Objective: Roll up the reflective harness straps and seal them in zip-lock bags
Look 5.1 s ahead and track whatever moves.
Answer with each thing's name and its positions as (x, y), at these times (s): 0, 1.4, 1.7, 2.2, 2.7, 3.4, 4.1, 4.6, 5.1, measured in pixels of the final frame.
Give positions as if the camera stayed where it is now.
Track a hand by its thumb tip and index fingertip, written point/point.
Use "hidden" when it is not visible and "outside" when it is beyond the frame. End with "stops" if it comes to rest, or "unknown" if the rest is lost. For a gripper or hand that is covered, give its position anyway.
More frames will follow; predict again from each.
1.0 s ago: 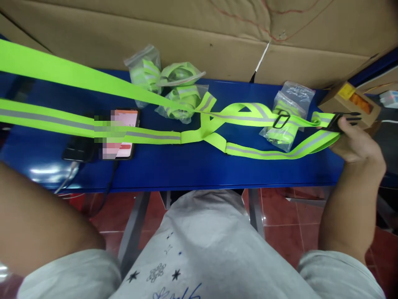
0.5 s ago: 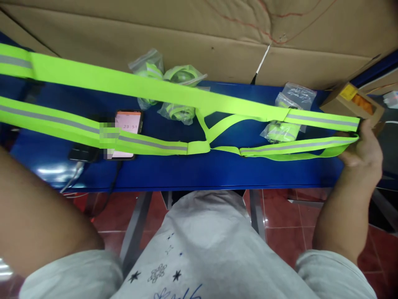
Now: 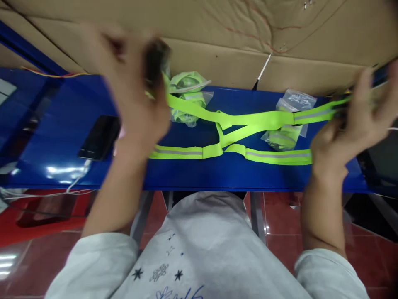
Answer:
neon yellow reflective harness with black buckle: (227, 135) (221, 142) (222, 141) (242, 123) (236, 128) (230, 136) (227, 138) (237, 129) (240, 103)
left hand: (167, 69)/(162, 36) (219, 123)/(223, 104) (218, 127)/(229, 100) (240, 130)/(240, 106) (202, 87)/(227, 128) (241, 116)/(243, 112) (239, 132)/(244, 129) (230, 167)/(253, 143) (222, 96)/(237, 72)
right hand: (338, 112)/(363, 70) (224, 130)/(224, 102) (221, 139)/(225, 110) (258, 99)/(256, 106) (319, 62)/(262, 116) (257, 101)/(231, 106) (237, 104)/(242, 108) (259, 92)/(259, 92) (277, 67)/(266, 64)

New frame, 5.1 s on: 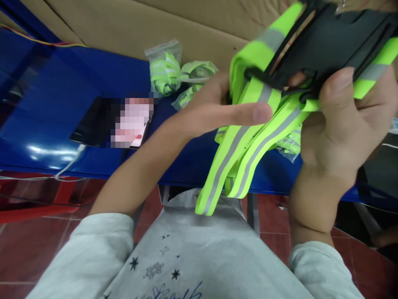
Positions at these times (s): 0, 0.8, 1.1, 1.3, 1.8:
neon yellow reflective harness with black buckle: (274, 104) (232, 142) (234, 144) (239, 136) (237, 144)
left hand: (264, 94)/(269, 69) (247, 116)/(251, 131) (247, 129)/(250, 130) (252, 141)/(255, 145) (253, 146)/(255, 140)
right hand: (331, 70)/(317, 65) (257, 132)/(241, 121) (249, 126)/(250, 117) (253, 124)/(254, 109) (254, 133)/(244, 119)

